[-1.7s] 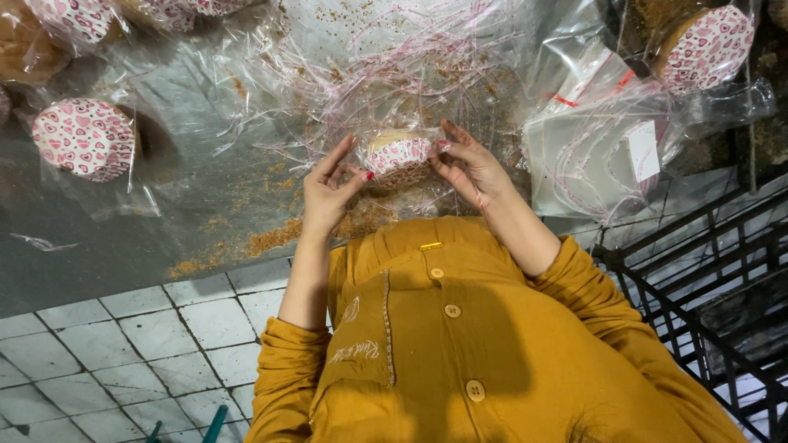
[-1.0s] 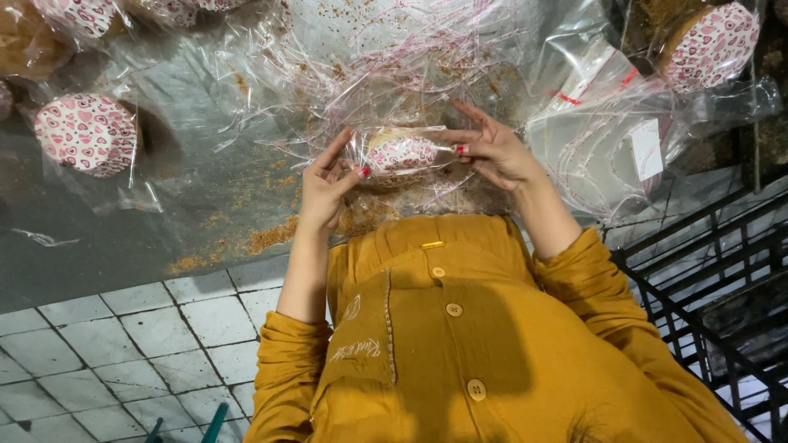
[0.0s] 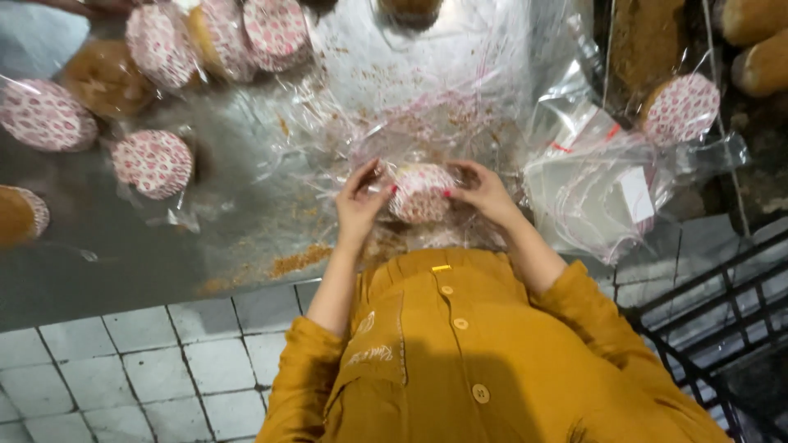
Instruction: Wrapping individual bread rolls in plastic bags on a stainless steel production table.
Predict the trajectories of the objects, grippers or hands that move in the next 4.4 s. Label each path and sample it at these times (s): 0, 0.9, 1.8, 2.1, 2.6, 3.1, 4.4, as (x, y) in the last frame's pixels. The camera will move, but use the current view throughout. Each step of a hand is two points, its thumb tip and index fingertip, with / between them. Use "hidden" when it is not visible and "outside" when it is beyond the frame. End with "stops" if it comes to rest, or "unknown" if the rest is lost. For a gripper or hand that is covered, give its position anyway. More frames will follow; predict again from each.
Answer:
bagged bread roll in patterned paper cup: (421, 192) outside hidden hidden hidden hidden hidden
bagged bread roll in patterned paper cup: (410, 9) outside (442, 224) (460, 299) (461, 311) (487, 248) (420, 199)
left hand: (394, 188)/(372, 159) (321, 141)/(300, 103) (380, 269)/(359, 179) (475, 268)/(485, 269) (490, 233)/(491, 236) (258, 249)/(288, 244) (388, 200)/(376, 175)
right hand: (445, 190)/(451, 160) (405, 27)/outside (466, 256)/(486, 171) (467, 303)/(478, 230) (472, 318)/(486, 237) (517, 276)/(552, 194) (465, 196)/(461, 171)

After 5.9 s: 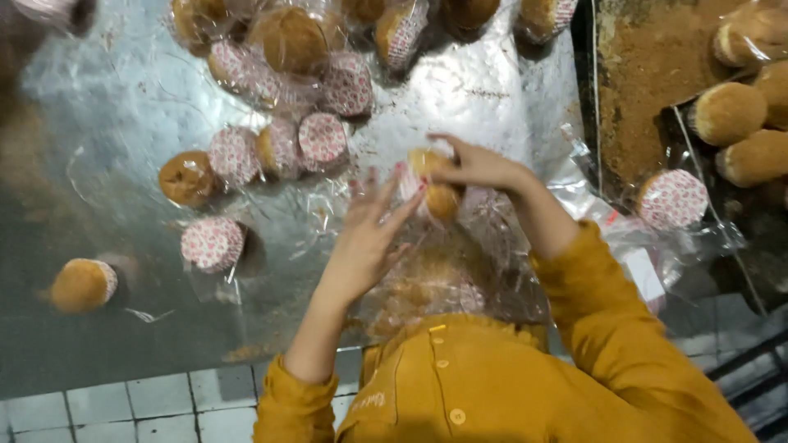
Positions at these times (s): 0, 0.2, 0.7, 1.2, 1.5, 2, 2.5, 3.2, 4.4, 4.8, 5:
bagged bread roll in patterned paper cup: (431, 185) (460, 275) (470, 389) (480, 432) (490, 355) (500, 354) (500, 353) (448, 328) (445, 224) (445, 288) (442, 291)
left hand: (405, 249)/(424, 194) (441, 299)/(447, 221) (443, 349)/(442, 337) (489, 322)/(484, 314) (261, 350)/(261, 368) (286, 347)/(283, 343) (447, 324)/(460, 304) (398, 324)/(420, 301) (418, 283)/(425, 275) (421, 289)/(415, 268) (419, 290)/(413, 267)
right hand: (418, 178)/(420, 136) (483, 249)/(468, 187) (483, 369)/(492, 287) (479, 429)/(500, 313) (499, 372)/(539, 280) (506, 369)/(554, 275) (531, 353)/(527, 302) (500, 311)/(504, 296) (508, 272)/(516, 258) (483, 279)/(491, 258) (481, 295)/(478, 270)

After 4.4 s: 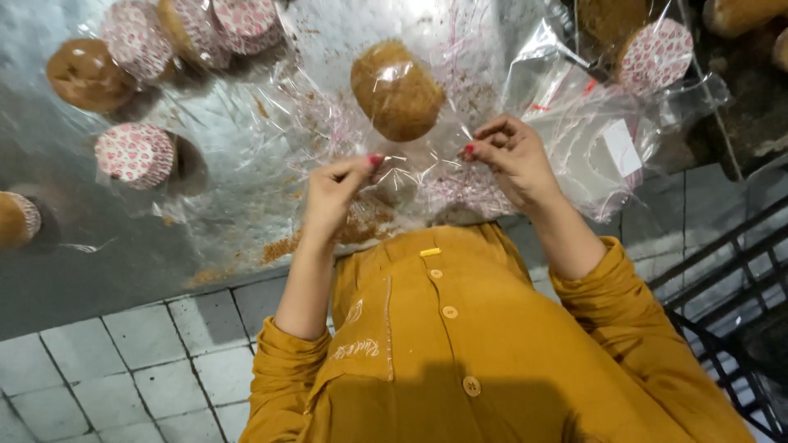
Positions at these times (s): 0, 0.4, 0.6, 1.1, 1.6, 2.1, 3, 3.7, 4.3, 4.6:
bagged bread roll in patterned paper cup: (396, 90) (410, 188) (408, 192) (406, 104) (416, 175) (416, 178) (380, 180) (34, 4) stops
bagged bread roll in patterned paper cup: hidden hidden hidden hidden hidden hidden hidden outside (453, 109) (433, 172)
left hand: (370, 161)/(379, 155) (383, 185)/(376, 165) (381, 186)/(373, 165) (385, 187)/(375, 157) (380, 175)/(374, 155) (382, 189)/(375, 151) (353, 153)/(348, 145) (354, 148)/(356, 136) (425, 151)/(448, 60) (409, 200)/(384, 131)
right hand: (472, 146)/(481, 131) (450, 168)/(459, 148) (449, 187)/(446, 164) (461, 179)/(454, 125) (458, 172)/(470, 123) (449, 180)/(469, 111) (441, 156)/(445, 106) outside (528, 54)/(459, 80) (443, 218)/(464, 117)

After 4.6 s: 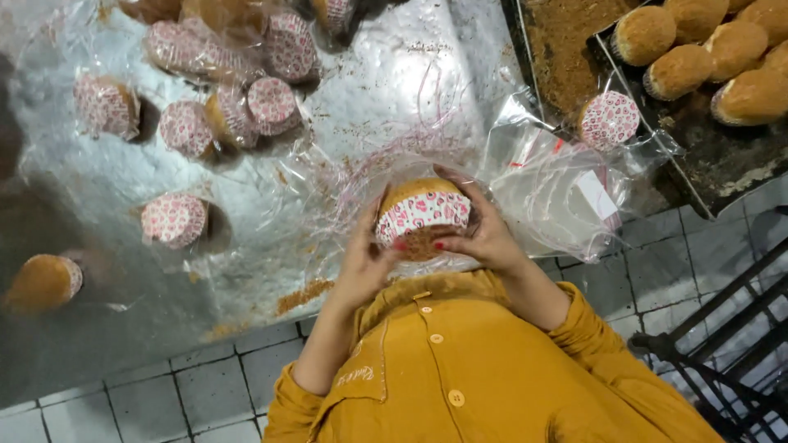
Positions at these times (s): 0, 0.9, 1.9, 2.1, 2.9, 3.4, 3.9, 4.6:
bagged bread roll in patterned paper cup: (422, 218) (435, 297) (442, 235) (444, 229) (412, 199) (423, 232) (415, 222) (199, 88)
left hand: (403, 242)/(380, 187) (451, 222)/(446, 213) (133, 233)/(134, 211) (287, 224)/(255, 200) (350, 193)/(372, 193) (393, 244)/(382, 224) (391, 227)/(373, 202) (214, 138)/(197, 118)
right hand: (434, 257)/(444, 173) (448, 322)/(450, 225) (456, 254)/(483, 171) (459, 245)/(489, 165) (471, 174)/(460, 175) (461, 231)/(454, 209) (438, 213)/(439, 203) (376, 60)/(398, 35)

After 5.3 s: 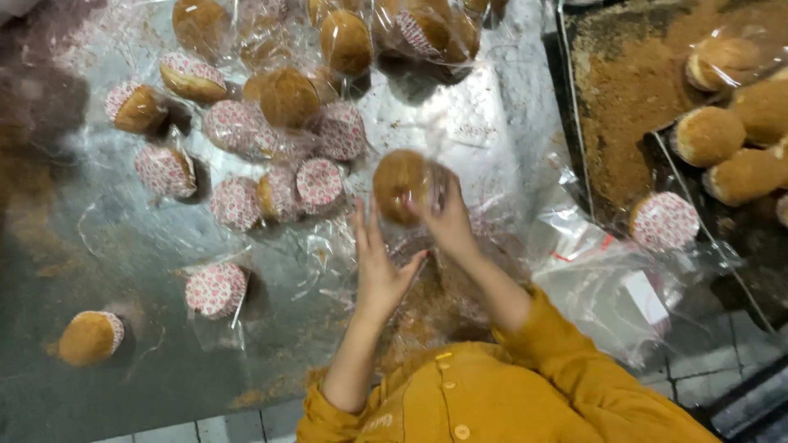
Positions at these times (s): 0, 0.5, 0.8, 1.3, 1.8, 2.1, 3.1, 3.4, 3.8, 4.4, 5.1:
bagged bread roll in patterned paper cup: (405, 187) (469, 381) outside outside (461, 408) (449, 416) (432, 401) (428, 332) (437, 323) (433, 285) (194, 127)
left hand: (420, 256)/(368, 196) (435, 395)/(410, 312) (488, 391)/(489, 383) (456, 388)/(439, 375) (303, 382)/(288, 361) (421, 403)/(414, 374) (373, 430)/(385, 400) (372, 355)/(388, 329) (374, 316)/(408, 312) (409, 293)/(395, 266) (207, 258)/(214, 220)
right hand: (403, 206)/(435, 162) (476, 376)/(487, 282) outside/(485, 365) outside/(488, 364) (468, 405)/(489, 315) (458, 407)/(481, 309) (501, 386)/(493, 379) (496, 302)/(483, 292) (479, 315)/(474, 291) (457, 287)/(459, 260) (388, 147)/(418, 94)

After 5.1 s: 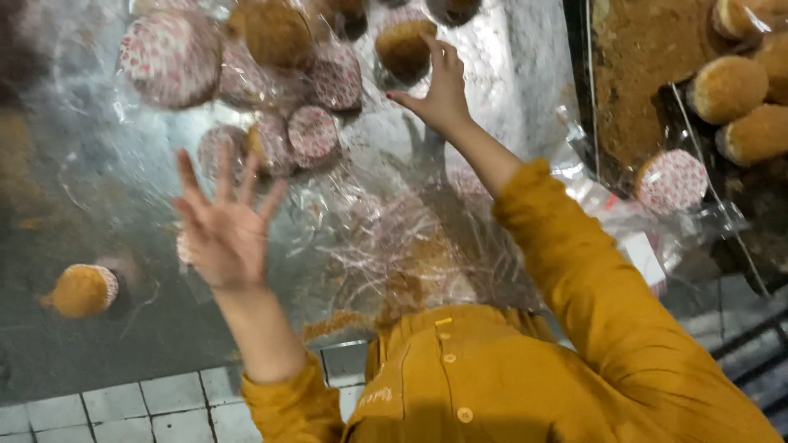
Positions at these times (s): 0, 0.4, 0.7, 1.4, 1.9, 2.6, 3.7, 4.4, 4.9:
bagged bread roll in patterned paper cup: (170, 58) (117, 22) hidden hidden hidden hidden hidden hidden hidden
bagged bread roll in patterned paper cup: (405, 44) (401, 63) (448, 216) (462, 368) (466, 385) (470, 330) (440, 262) (389, 235) (127, 10)
left hand: (190, 202)/(197, 162) (364, 248)/(348, 208) (420, 267)/(456, 207) (461, 332)/(460, 326) (375, 311)/(386, 307) (438, 304)/(450, 289) (411, 268)/(400, 238) (388, 249)/(374, 210) (320, 218)/(288, 188)
right hand: (387, 96)/(421, 36) (390, 84)/(415, 28) (436, 233)/(426, 162) (466, 388)/(480, 285) (465, 405)/(506, 297) (525, 329)/(525, 280) (471, 265)/(472, 233) (451, 213)/(454, 193) outside

